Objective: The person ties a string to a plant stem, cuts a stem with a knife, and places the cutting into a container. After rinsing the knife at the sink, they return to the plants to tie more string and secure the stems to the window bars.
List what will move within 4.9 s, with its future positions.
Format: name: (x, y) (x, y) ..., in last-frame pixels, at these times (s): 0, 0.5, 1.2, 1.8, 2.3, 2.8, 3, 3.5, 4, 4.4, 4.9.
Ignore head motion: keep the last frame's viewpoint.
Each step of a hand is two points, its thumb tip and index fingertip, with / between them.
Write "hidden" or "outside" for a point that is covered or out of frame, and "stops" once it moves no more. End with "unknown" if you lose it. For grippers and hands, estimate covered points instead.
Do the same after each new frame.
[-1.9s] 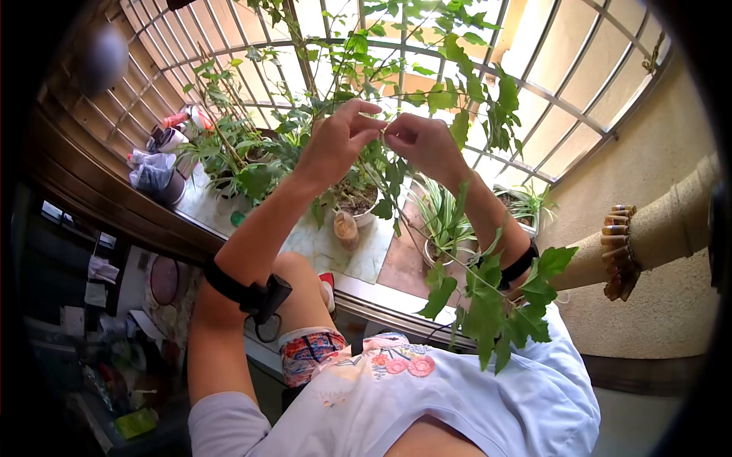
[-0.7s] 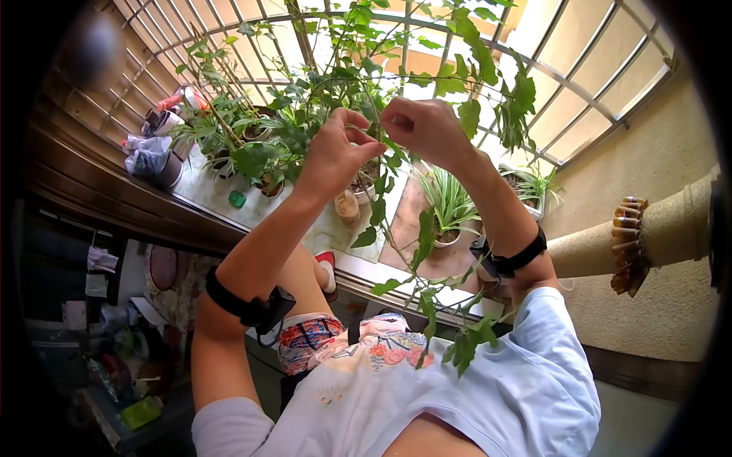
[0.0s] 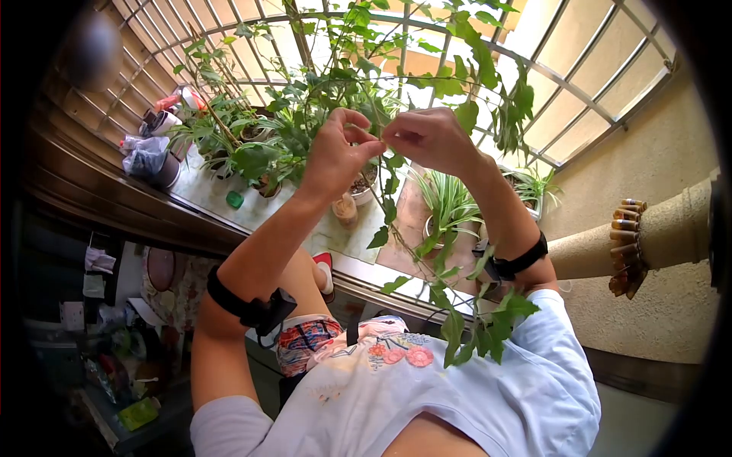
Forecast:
long leafy plant stems: (395, 228) (394, 230) (389, 231) (377, 236) (395, 202) (403, 178) (397, 132) (353, 185) (361, 192) (425, 168) (441, 135)
thin white string: (382, 138) (382, 136) (386, 126) (395, 121) (400, 94) (371, 88) (363, 78) (361, 63) (373, 67) (383, 78) (428, 45)
left hand: (384, 146)/(366, 126) (385, 149)/(368, 128) (379, 145)/(380, 130) (359, 135)/(366, 120) (362, 93)/(362, 95) (319, 68)/(331, 74) (309, 45)/(314, 50) (327, 49)/(324, 60) (342, 56)/(341, 67) (384, 47)/(384, 59) (380, 29)/(386, 40)
right hand: (391, 137)/(394, 131) (388, 134)/(385, 131) (399, 132)/(399, 127) (428, 126)/(422, 131) (466, 98)/(440, 81) (457, 46)/(455, 64) (402, 53)/(409, 75) (409, 53)/(410, 68) (413, 63)/(411, 78) (381, 87)/(381, 86) (478, 61)/(483, 48)

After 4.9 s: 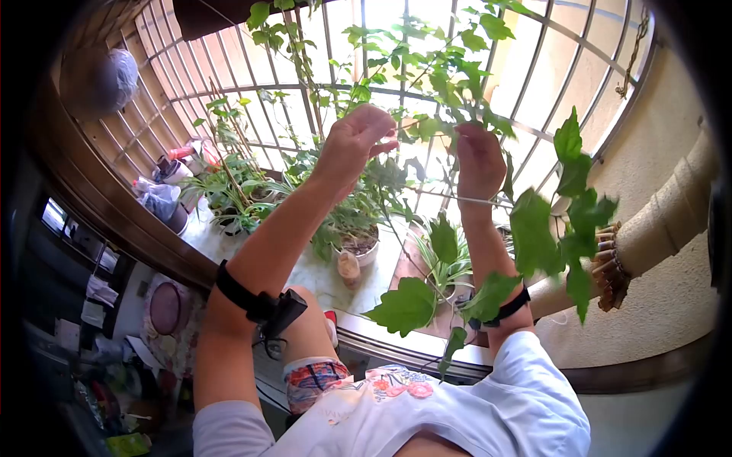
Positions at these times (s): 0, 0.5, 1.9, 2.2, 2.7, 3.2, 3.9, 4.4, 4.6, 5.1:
long leafy plant stems: (432, 194) (434, 187) (446, 230) (444, 245) (441, 252) (435, 252) (430, 255) (419, 261) stops
thin white string: (421, 128) (385, 135) (421, 172) (426, 176) (406, 189) (403, 191) (398, 195) (394, 202) stops
left hand: (389, 117)/(392, 125) (376, 133)/(384, 139) (407, 192)/(404, 183) (411, 194)/(405, 187) (399, 206)/(393, 193) (395, 201)/(391, 190) (388, 204)/(383, 194) (388, 203)/(384, 194) (386, 204)/(386, 193) (387, 203)/(391, 191)
right hand: (457, 136)/(460, 125) (424, 133)/(394, 136) (449, 148)/(433, 147) (456, 149)/(438, 152) (418, 193)/(416, 186) (418, 187)/(413, 187) (408, 197)/(406, 187) (403, 203)/(405, 197) (403, 202)/(403, 197) (407, 213)/(410, 208)

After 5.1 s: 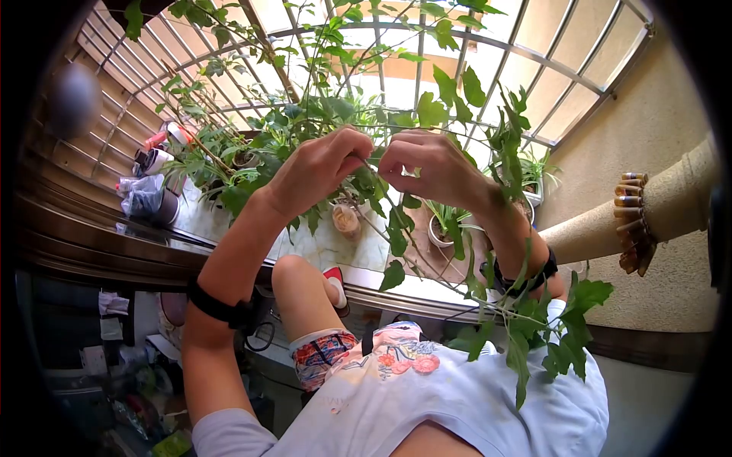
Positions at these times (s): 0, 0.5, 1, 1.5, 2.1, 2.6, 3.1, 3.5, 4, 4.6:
long leafy plant stems: (412, 238) (423, 232) (423, 232) (423, 232) (417, 232) (414, 232) (411, 236) (427, 232) (405, 239) (405, 239)
left hand: (363, 162)/(364, 147) (370, 158)/(369, 143) (368, 158)/(369, 144) (375, 159)/(372, 143) (366, 161)/(367, 148) (369, 156)/(367, 144) (370, 161)/(372, 152) (373, 162)/(377, 158) (366, 156)/(366, 145) (367, 154)/(366, 143)
right hand: (389, 173)/(392, 166) (396, 169)/(398, 162) (389, 172)/(390, 161) (397, 167)/(398, 158) (400, 163)/(399, 154) (396, 164)/(401, 157) (404, 157)/(413, 159) (405, 157)/(412, 158) (395, 171)/(392, 157) (384, 161)/(382, 158)

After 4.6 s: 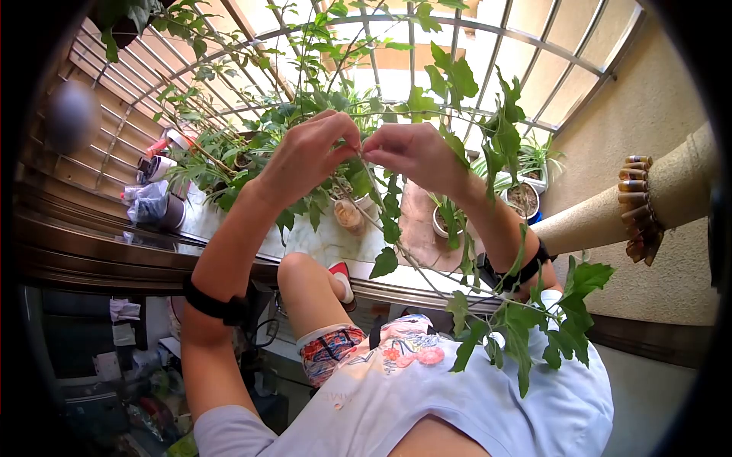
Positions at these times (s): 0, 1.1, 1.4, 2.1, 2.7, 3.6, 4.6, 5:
long leafy plant stems: (396, 234) (397, 233) (394, 240) (396, 230) (392, 238) (396, 227) (399, 219) (402, 215)
thin white string: (360, 151) (353, 140) (350, 140) (349, 140) (343, 137) (341, 135) (340, 128) (344, 129)
left hand: (353, 151)/(350, 140) (347, 141)/(349, 135) (345, 142)/(345, 135) (342, 141)/(345, 132) (335, 141)/(336, 135) (332, 137)/(333, 130) stops
right hand: (370, 157)/(369, 153) (360, 145)/(361, 139) (358, 145)/(360, 139) (357, 146)/(356, 139) (348, 141)/(346, 143) (348, 138)/(344, 137) (351, 128)/(352, 124) (353, 126)/(353, 122)

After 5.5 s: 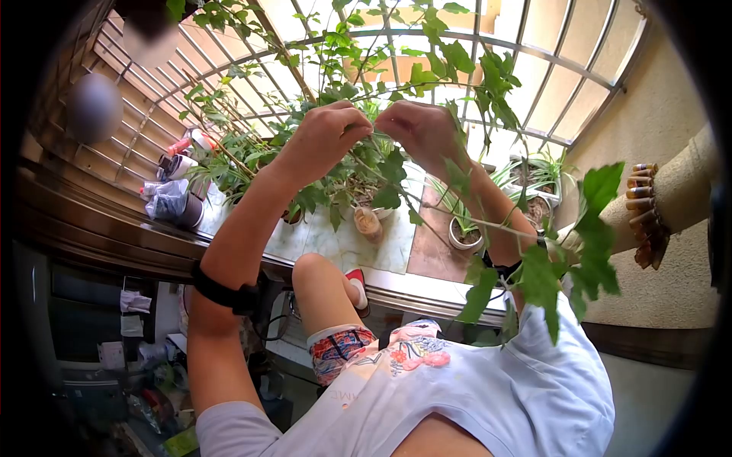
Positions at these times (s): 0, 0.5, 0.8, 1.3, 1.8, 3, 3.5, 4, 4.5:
long leafy plant stems: (429, 206) (431, 171) (404, 17) (342, 135) stops
left hand: (367, 134)/(364, 129) (361, 103)/(355, 101) (306, 81)/(299, 66) (233, 244)/(226, 231) (213, 260)/(205, 247) (210, 253)/(206, 240) (227, 308)/(224, 299) (357, 433)/(358, 443) (369, 432)/(375, 437)
right hand: (382, 125)/(385, 121) (413, 118)/(393, 95) (456, 140)/(454, 122) (452, 244)/(441, 229) (435, 259)/(426, 249) (405, 234)/(406, 207) (391, 240)/(393, 246) (376, 257)/(384, 256) (389, 251)/(395, 247)

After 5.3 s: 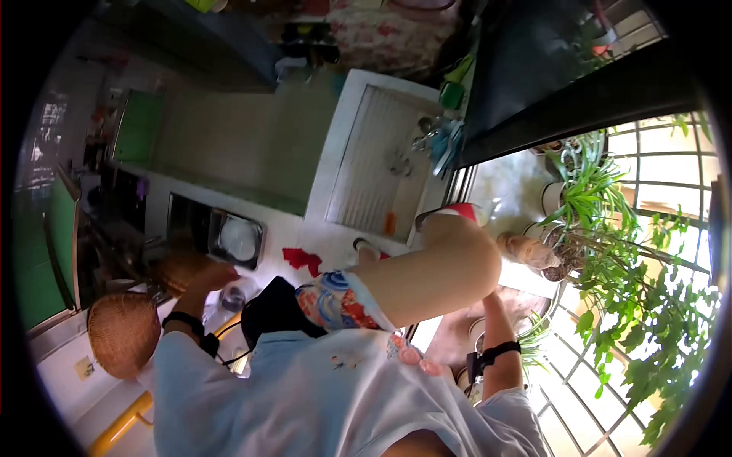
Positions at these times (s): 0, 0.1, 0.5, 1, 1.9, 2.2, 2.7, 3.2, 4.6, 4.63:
left hand: (239, 265)/(239, 266) (223, 243)/(226, 245) (249, 177)/(244, 171) (273, 164)/(276, 151) (252, 153)/(254, 145) (251, 164)/(252, 157) (254, 210)/(251, 203) (190, 230)/(181, 229) (148, 256)/(149, 258) (149, 258)/(150, 259)
right hand: (474, 266)/(477, 263) (471, 271)/(474, 266) (457, 288)/(459, 280) (433, 221)/(462, 213) (456, 211)/(464, 217) (456, 213)/(464, 217) (441, 225)/(451, 227) (381, 157)/(386, 162) (326, 170)/(333, 173) (323, 173)/(330, 176)

